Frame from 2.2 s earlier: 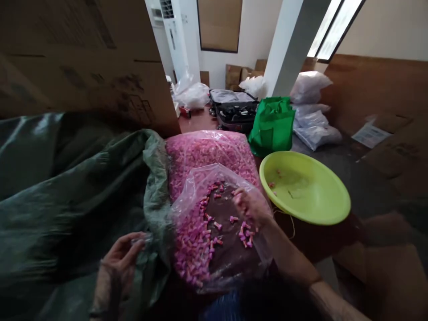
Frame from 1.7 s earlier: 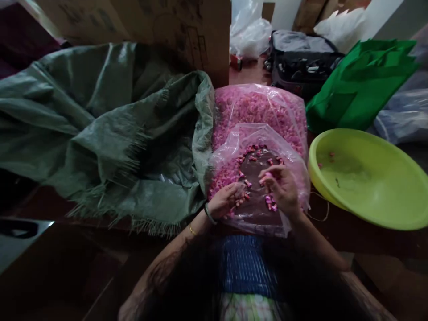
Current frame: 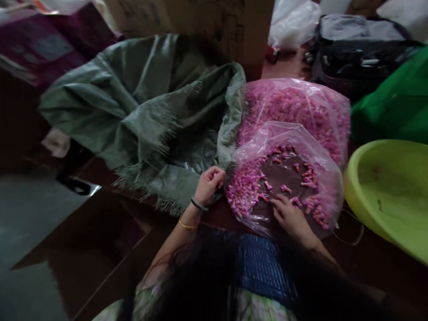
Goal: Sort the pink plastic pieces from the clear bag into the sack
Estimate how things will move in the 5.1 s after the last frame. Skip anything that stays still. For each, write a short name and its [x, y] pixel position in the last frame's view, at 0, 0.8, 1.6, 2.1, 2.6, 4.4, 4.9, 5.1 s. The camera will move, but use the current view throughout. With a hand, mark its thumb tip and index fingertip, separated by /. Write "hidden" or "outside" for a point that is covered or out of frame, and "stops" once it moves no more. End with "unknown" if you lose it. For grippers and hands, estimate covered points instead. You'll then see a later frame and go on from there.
small pink plastic pieces with clear caps: [217, 177] hidden [255, 198] [198, 176] hidden [221, 191] hidden hidden
left hand: [223, 172]/[220, 177] [209, 150]/[206, 150] [257, 203]/[261, 199] [198, 168]/[198, 167] [198, 168]/[200, 165] [220, 192]/[220, 185] unknown
right hand: [275, 208]/[269, 203] [289, 191]/[290, 190] [260, 206]/[252, 200] [269, 187]/[267, 185] [276, 182]/[276, 179] [258, 203]/[257, 186] [280, 193]/[284, 189] [283, 188]/[285, 183]

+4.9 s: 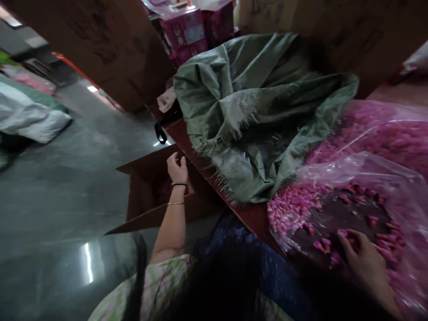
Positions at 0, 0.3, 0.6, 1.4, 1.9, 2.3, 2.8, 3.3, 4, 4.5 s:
small pink plastic pieces with clear caps: [342, 234] [352, 234] [354, 240] [307, 218] [248, 151] [247, 151] [308, 213] [295, 190] [275, 173] [265, 165]
right hand: [340, 235]/[344, 233] [350, 232]/[352, 228] [355, 237]/[355, 234] [314, 229]/[305, 220] [332, 236]/[326, 226] [350, 235]/[348, 235] [319, 222]/[312, 216] [349, 220]/[353, 206] [360, 222]/[359, 219] [351, 223]/[348, 221]

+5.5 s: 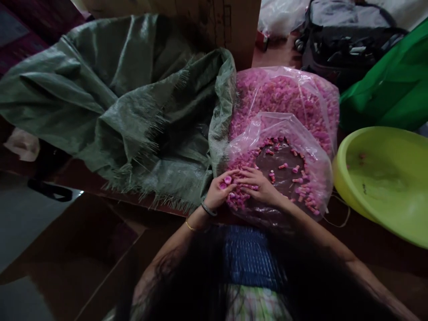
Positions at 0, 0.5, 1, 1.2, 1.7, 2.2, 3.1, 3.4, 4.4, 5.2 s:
small pink plastic pieces with clear caps: [227, 181] [82, 245] hidden hidden hidden hidden hidden hidden hidden hidden
small pink plastic pieces with clear caps: hidden hidden hidden hidden hidden hidden hidden [274, 160] [247, 187] [190, 176]
left hand: [240, 185]/[241, 172] [86, 228]/[76, 233] [178, 146]/[174, 138] [180, 142]/[176, 134] [184, 158]/[177, 147] [180, 152]/[180, 150] [176, 166]/[173, 164] [198, 172]/[201, 174] [248, 185]/[247, 187] [203, 171]/[201, 171]

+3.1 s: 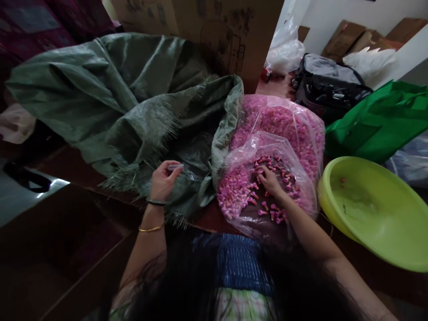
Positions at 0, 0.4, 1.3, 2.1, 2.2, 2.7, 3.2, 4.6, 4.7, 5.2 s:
small pink plastic pieces with clear caps: hidden [272, 174] [247, 194] [195, 178] [182, 170] [190, 149] [255, 188] [215, 175] [243, 191] [243, 198]
left hand: [183, 167]/[180, 165] [205, 175]/[206, 176] [248, 192]/[247, 195] [208, 174]/[205, 175] [193, 168]/[191, 165] [196, 150]/[194, 144] [256, 191]/[256, 193] [226, 177]/[225, 173] [255, 196]/[252, 193] [250, 202]/[252, 189]
right hand: [258, 173]/[256, 170] [273, 174]/[270, 169] [251, 200]/[248, 197] [263, 191]/[263, 187] [266, 189]/[265, 187] [280, 176]/[276, 177] [259, 189]/[257, 187] [271, 184]/[272, 182] [261, 187]/[261, 185] [251, 204]/[243, 199]

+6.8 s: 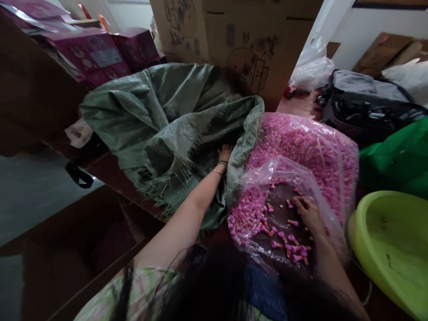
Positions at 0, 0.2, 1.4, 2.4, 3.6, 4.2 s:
small pink plastic pieces with clear caps: hidden hidden [276, 200] [263, 197] [267, 209] [267, 213]
left hand: [235, 151]/[236, 147] [234, 158]/[235, 154] [276, 202]/[277, 203] [276, 203]/[274, 198] [282, 218]/[279, 210] [273, 211]/[272, 207]
right hand: [295, 199]/[293, 199] [295, 199]/[293, 199] [280, 212]/[275, 198] [285, 210]/[283, 203] [277, 219]/[271, 211] [277, 219]/[276, 214]

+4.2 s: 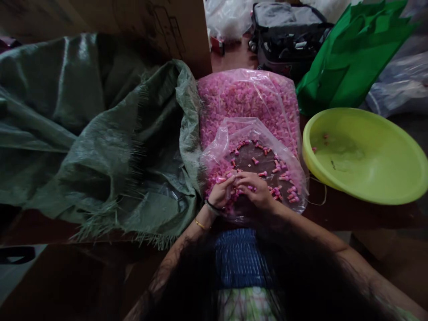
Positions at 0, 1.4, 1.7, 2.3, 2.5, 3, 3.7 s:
small pink plastic pieces with clear caps: [233, 181] [208, 187] [208, 188] [208, 173] [211, 166] outside hidden
left hand: [236, 177]/[237, 174] [221, 189]/[223, 187] [221, 189]/[222, 185] [212, 167]/[216, 166] [219, 161]/[221, 159] outside [58, 250]/[46, 245]
right hand: [242, 182]/[239, 178] [224, 196]/[220, 182] [221, 194]/[218, 187] [222, 191]/[218, 179] [234, 180]/[233, 178] [240, 199]/[234, 194] [241, 194]/[234, 190]

